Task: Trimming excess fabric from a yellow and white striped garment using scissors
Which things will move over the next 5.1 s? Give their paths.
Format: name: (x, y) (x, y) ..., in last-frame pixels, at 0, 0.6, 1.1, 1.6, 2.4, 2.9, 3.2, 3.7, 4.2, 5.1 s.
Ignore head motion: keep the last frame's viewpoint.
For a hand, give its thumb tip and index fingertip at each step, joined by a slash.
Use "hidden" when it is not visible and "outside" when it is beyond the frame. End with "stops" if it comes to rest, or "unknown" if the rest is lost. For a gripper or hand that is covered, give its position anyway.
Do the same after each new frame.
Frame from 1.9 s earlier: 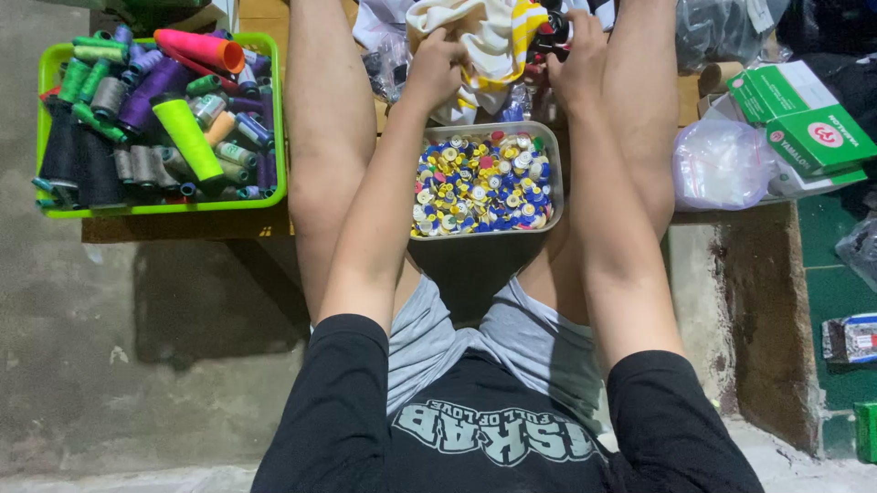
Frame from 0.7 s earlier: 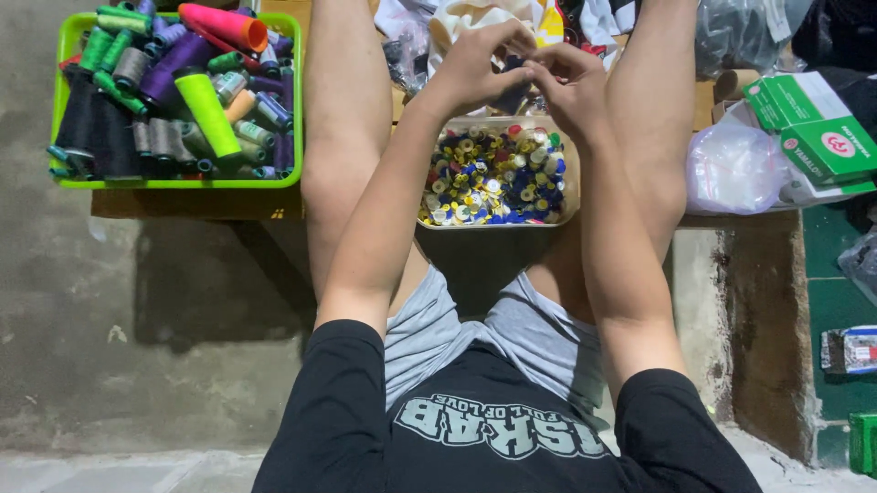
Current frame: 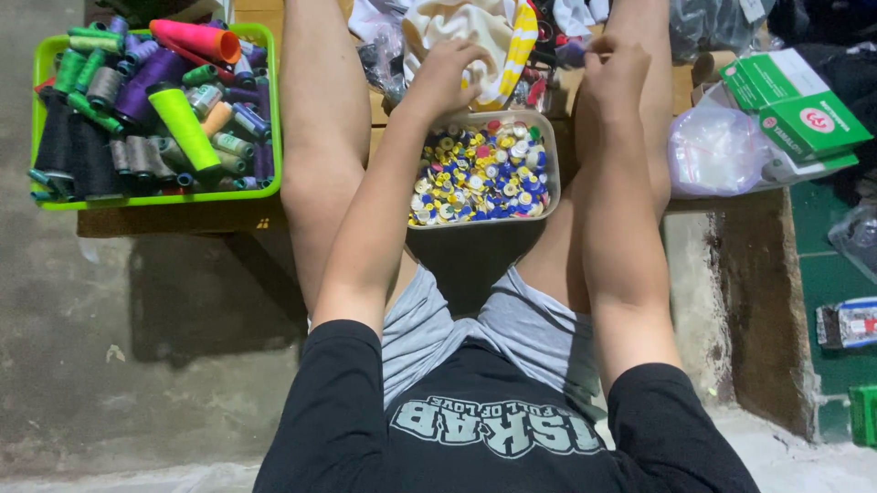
yellow and white striped fabric: (473, 48) (473, 20) (457, 24) (453, 14) (539, 251) (539, 309) (499, 342) (514, 319) (504, 320) (495, 247)
small plastic bag of dark blue items: (573, 52) (564, 78) (557, 102) stops
left hand: (481, 91)/(490, 64) outside (462, 10)/(435, 15) (404, 24)/(405, 14) (455, 261)/(456, 235) (462, 305)/(460, 283) (485, 340)/(492, 319) (489, 323)/(482, 319) (484, 299)/(492, 297) (460, 187)/(473, 189)
right hand: (587, 52)/(578, 49) (540, 82)/(548, 71) outside unknown

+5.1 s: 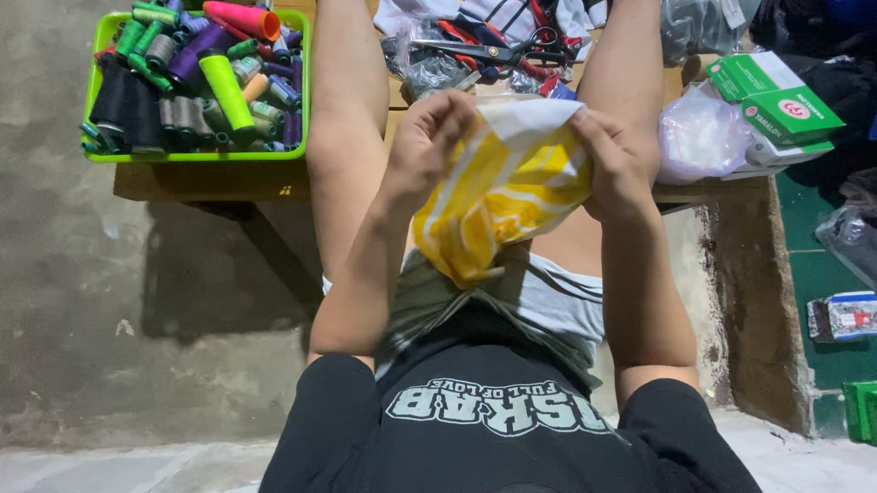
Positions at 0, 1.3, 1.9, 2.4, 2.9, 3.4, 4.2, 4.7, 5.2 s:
yellow and white striped fabric: (500, 185) (559, 141) (578, 127) (461, 135) (571, 76) (600, 95) (593, 143) (589, 159) (596, 169)
left hand: (472, 114)/(483, 126) (508, 153)/(509, 147) (502, 168)/(498, 137) unknown
right hand: (572, 115)/(553, 130) (624, 63)/(634, 70) outside/(720, 7) (569, 186)/(552, 139) (639, 28)/(569, 27) (628, 61)/(572, 58) (649, 180)/(614, 166) (655, 203)/(629, 187) (658, 220)/(640, 202)

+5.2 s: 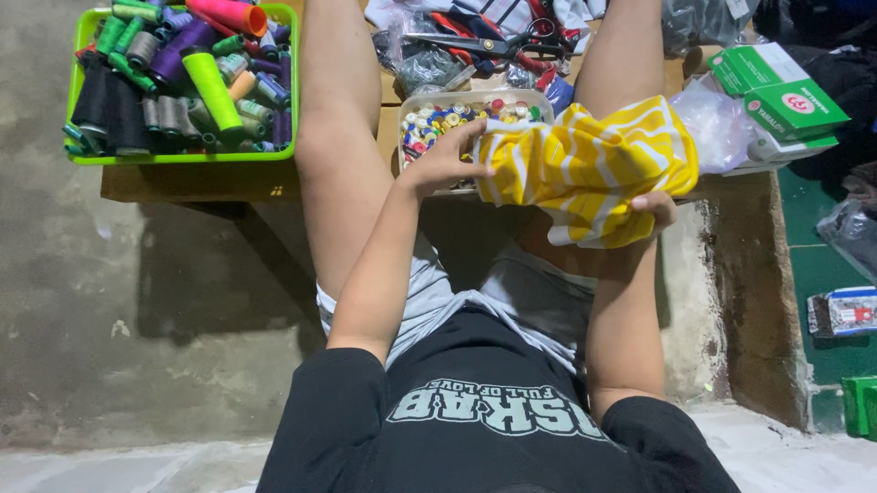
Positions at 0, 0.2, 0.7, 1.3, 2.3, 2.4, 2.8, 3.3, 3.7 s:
yellow and white striped fabric: (589, 170) (592, 186) (590, 161) (561, 183) (576, 185) (577, 189) (567, 204) (553, 213) (537, 225)
left hand: (488, 170)/(496, 123) (481, 127)/(483, 128) (465, 85)/(472, 56) (474, 85)/(493, 34) (485, 193)/(478, 188) (474, 233)/(466, 217) (436, 251)/(446, 238) (516, 295)/(507, 238) (478, 268)/(481, 259)
right hand: (652, 222)/(634, 202) (639, 229)/(627, 210) (590, 171)/(590, 155) (583, 239)/(599, 204) (656, 104)/(641, 100) (665, 109)/(655, 111) (649, 149)/(640, 141) (513, 236)/(495, 198) (502, 267)/(492, 224)

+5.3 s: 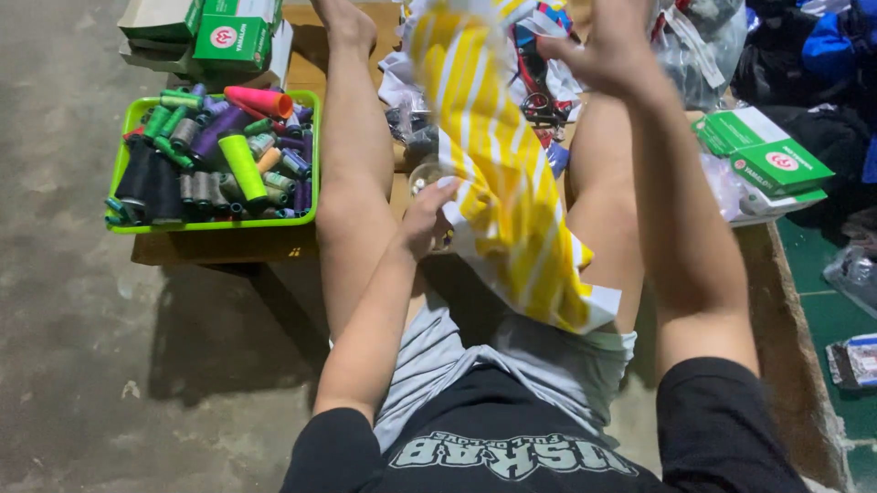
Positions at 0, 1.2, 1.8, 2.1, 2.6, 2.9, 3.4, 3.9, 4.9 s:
yellow and white striped fabric: (504, 178) (498, 185) (541, 171) (554, 52) (568, 199) (564, 187) (566, 177) (569, 175) (553, 186)
left hand: (458, 184)/(466, 185) (437, 174)/(443, 174) (431, 140)/(426, 115) (391, 42)/(398, 18) (447, 264)/(463, 243) (450, 259)/(469, 245) (453, 261)/(474, 246) (451, 255)/(469, 240) (445, 260)/(468, 241)

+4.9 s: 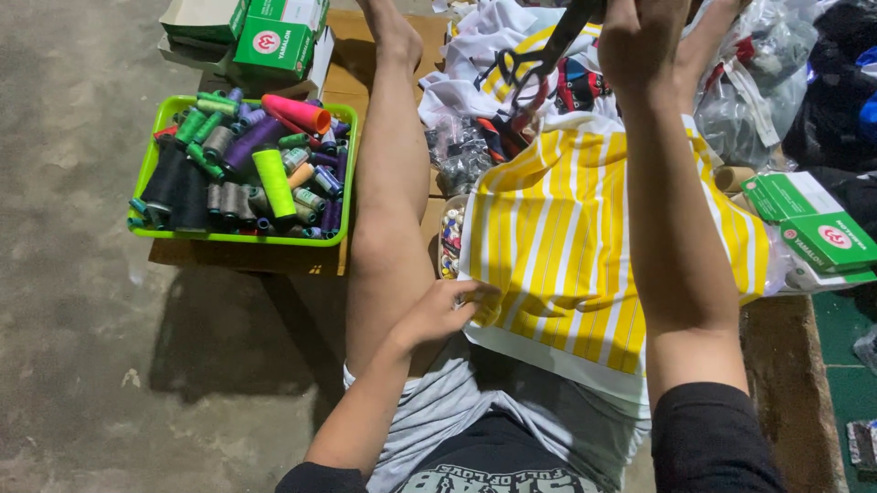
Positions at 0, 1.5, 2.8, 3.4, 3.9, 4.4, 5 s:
yellow and white striped fabric: (596, 246) (633, 268) stops
large black scissors with red handle: hidden (542, 279) (519, 279) (513, 282) (533, 293) (515, 320) (540, 353)
left hand: (471, 306)/(497, 289) (521, 309)/(514, 306) (506, 300)/(506, 310) (508, 325)/(499, 303) (523, 299)/(526, 283) (525, 241)/(523, 263) (565, 289)/(561, 298)

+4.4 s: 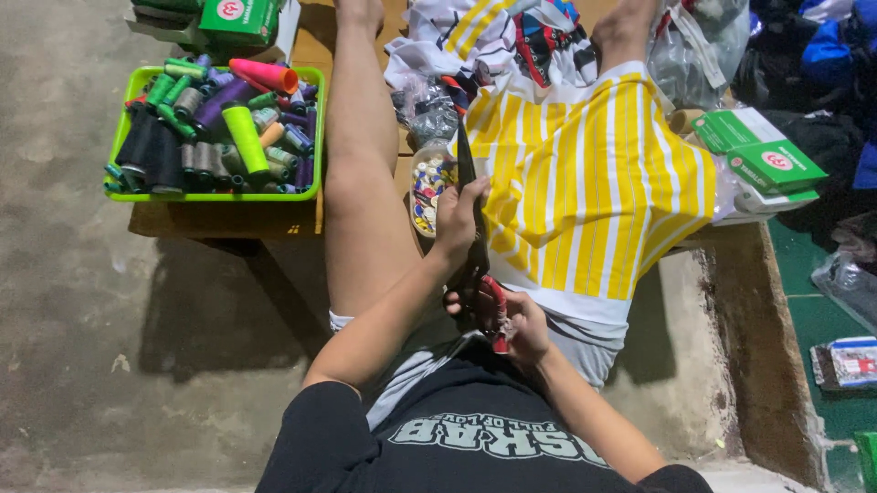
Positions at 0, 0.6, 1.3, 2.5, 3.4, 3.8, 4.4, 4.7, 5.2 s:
yellow and white striped fabric: (582, 189) (582, 189) (582, 189) (583, 173) (589, 119) (547, 56) (517, 93) stops
large black scissors with red handle: (477, 249) (496, 269) (487, 275) (662, 244) (784, 88) (822, 98) (480, 158) (476, 160) (470, 158)
left hand: (481, 173)/(480, 195) (515, 205)/(513, 217) (512, 202)/(512, 213) (473, 180)/(472, 147) (438, 33)/(443, 14) (473, 112)/(497, 92) (511, 161)/(510, 158) (501, 163)/(507, 163) (497, 171)/(501, 174)
right hand: (501, 296)/(462, 278) (489, 332)/(458, 287) (468, 335)/(450, 312) (630, 280)/(641, 276) (765, 104)/(762, 83) outside/(862, 49) (485, 214)/(502, 176) (491, 254)/(486, 209) (498, 251)/(495, 225)

